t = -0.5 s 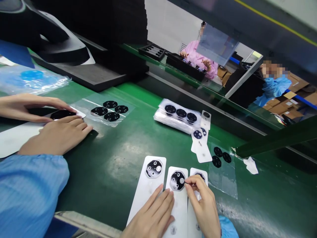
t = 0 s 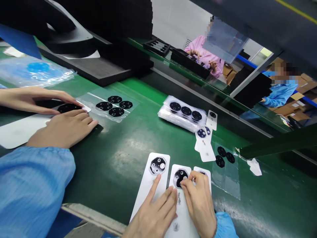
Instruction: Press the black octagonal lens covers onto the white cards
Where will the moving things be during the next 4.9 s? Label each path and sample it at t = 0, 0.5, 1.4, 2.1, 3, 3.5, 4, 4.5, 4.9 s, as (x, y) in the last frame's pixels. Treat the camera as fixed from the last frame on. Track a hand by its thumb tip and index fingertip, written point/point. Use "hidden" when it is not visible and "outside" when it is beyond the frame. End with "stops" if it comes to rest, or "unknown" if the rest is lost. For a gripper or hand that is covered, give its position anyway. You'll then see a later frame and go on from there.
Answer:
small black cleaning pad: hidden hidden hidden hidden hidden hidden (197, 181) (185, 177) hidden
left hand: (177, 209)/(179, 201) (178, 207)/(178, 202) (175, 208)/(178, 201) (173, 207)/(178, 200) (174, 209)/(178, 201) (174, 207)/(177, 200) (178, 206)/(178, 200) (177, 198)/(177, 188) (174, 200)/(177, 191)
right hand: (188, 185)/(181, 185) (189, 184)/(183, 185) (189, 184)/(183, 184) (189, 184)/(183, 184) (187, 183)/(183, 186) (213, 174)/(210, 188) (199, 182)/(198, 183) (187, 179)/(184, 178) (184, 178)/(178, 180)

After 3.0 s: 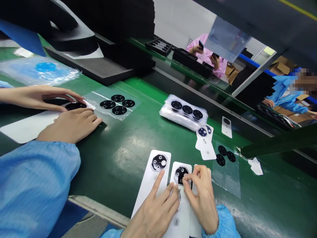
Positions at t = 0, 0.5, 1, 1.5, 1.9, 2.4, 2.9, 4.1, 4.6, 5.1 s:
small black cleaning pad: hidden hidden (197, 178) (185, 174) hidden hidden hidden hidden hidden (201, 171)
left hand: (175, 204)/(178, 197) (175, 203)/(177, 196) (179, 202)/(179, 196) (178, 194)/(178, 185) (175, 196)/(177, 187) (174, 196)/(177, 186) (173, 197)/(176, 185) (174, 196)/(176, 188) (174, 195)/(175, 189) (176, 193)/(178, 186)
right hand: (188, 180)/(183, 182) (212, 171)/(210, 184) (199, 179)/(198, 179) (187, 175)/(184, 174) (185, 175)/(178, 177) (185, 173)/(180, 176) (185, 173)/(179, 177) (185, 173)/(180, 176) (185, 173)/(180, 176) (204, 167)/(201, 177)

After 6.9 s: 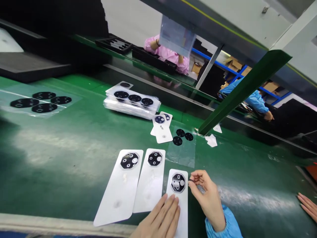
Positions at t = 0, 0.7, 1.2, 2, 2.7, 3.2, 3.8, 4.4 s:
left hand: (176, 226)/(180, 209) (181, 207)/(176, 190) (178, 211)/(176, 191) (179, 210)/(177, 190) (180, 208)/(178, 189) (179, 210)/(179, 197) stops
right hand: (191, 181)/(191, 180) (182, 182)/(175, 182) (183, 179)/(177, 180) (182, 179)/(176, 181) (182, 178)/(175, 181) (188, 185)/(181, 186) (188, 184)/(181, 185) (186, 184)/(179, 188)

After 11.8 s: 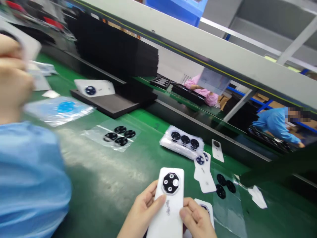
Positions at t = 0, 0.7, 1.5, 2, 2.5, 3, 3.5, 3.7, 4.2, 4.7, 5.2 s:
white card with octagonal camera module: (167, 209) (168, 209) (169, 213) (169, 213) (171, 216) (171, 218) (173, 217) (173, 218) (174, 220) stops
black octagonal lens cover: (220, 191) (222, 190) (223, 191) (225, 192) (228, 200) (208, 199) (204, 198) (202, 196) (200, 194) (199, 193) (197, 194)
left hand: (170, 194)/(169, 180) (173, 197)/(165, 180) (174, 200)/(168, 183) (175, 200)/(166, 179) (175, 200)/(172, 183) (176, 201)/(175, 185) (174, 200)/(171, 179) (174, 200)/(173, 182) (175, 202)/(177, 186) stops
right hand: (183, 210)/(175, 210) (223, 198)/(222, 186) (225, 198)/(223, 188) (225, 199)/(222, 187) (229, 205)/(226, 191) (210, 208)/(207, 190) (206, 206)/(203, 188) (204, 205)/(202, 187) (201, 202)/(200, 186) stops

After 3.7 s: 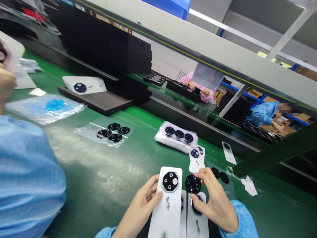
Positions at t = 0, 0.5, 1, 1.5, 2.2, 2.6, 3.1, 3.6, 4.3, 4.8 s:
white card with octagonal camera module: (167, 205) (168, 206) (168, 206) (168, 207) (168, 209) (168, 209) (168, 207) (168, 208) (168, 211) (166, 213)
black octagonal lens cover: (193, 184) (192, 182) (190, 181) (189, 182) (172, 185) (171, 185) (171, 184) (171, 184) (172, 187) (172, 188)
left hand: (167, 189)/(168, 173) (168, 190)/(171, 177) (168, 192)/(170, 178) (168, 191)/(171, 178) (169, 193)/(172, 179) (169, 194)/(173, 180) (169, 192)/(173, 178) (170, 192)/(174, 178) (167, 189)/(172, 181) (166, 187)/(171, 183)
right hand: (196, 193)/(194, 177) (194, 190)/(193, 176) (193, 189)/(192, 175) (192, 189)/(190, 175) (180, 194)/(174, 179) (179, 194)/(172, 178) (179, 193)/(172, 178) (180, 193)/(173, 178) (179, 194)/(172, 184) (178, 197)/(171, 185)

